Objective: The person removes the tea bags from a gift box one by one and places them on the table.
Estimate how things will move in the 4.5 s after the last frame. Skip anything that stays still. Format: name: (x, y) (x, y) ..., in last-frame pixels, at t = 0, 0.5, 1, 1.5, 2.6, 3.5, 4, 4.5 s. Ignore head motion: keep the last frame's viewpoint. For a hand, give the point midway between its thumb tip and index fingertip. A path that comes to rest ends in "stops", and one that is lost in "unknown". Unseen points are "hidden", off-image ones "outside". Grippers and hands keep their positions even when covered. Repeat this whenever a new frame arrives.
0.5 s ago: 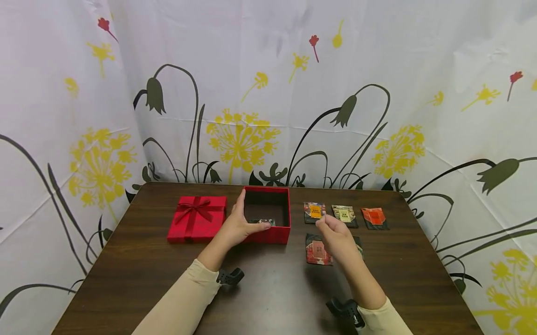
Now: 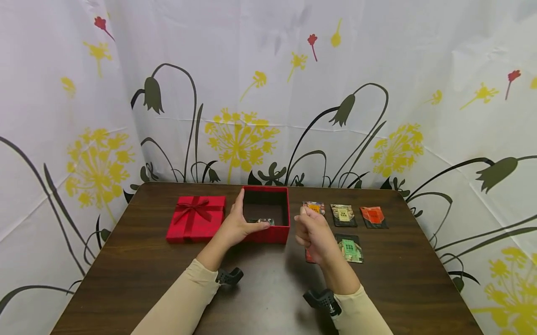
right hand: (291, 220) (282, 207) (269, 192) (253, 194) (252, 213) (251, 221) stops

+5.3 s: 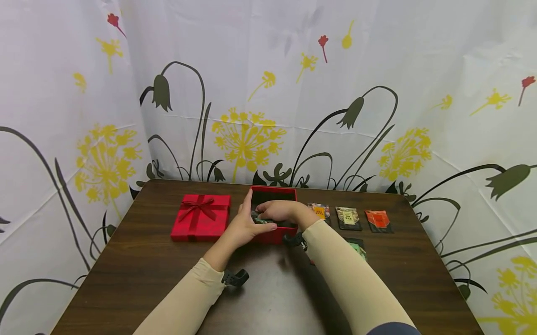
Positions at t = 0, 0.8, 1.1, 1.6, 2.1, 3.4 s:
teal and black tea bag: (261, 218) (262, 215) (262, 210) (270, 195) (288, 204) (393, 248)
right hand: (245, 215) (241, 211) (245, 199) (263, 186) (276, 197) (376, 241)

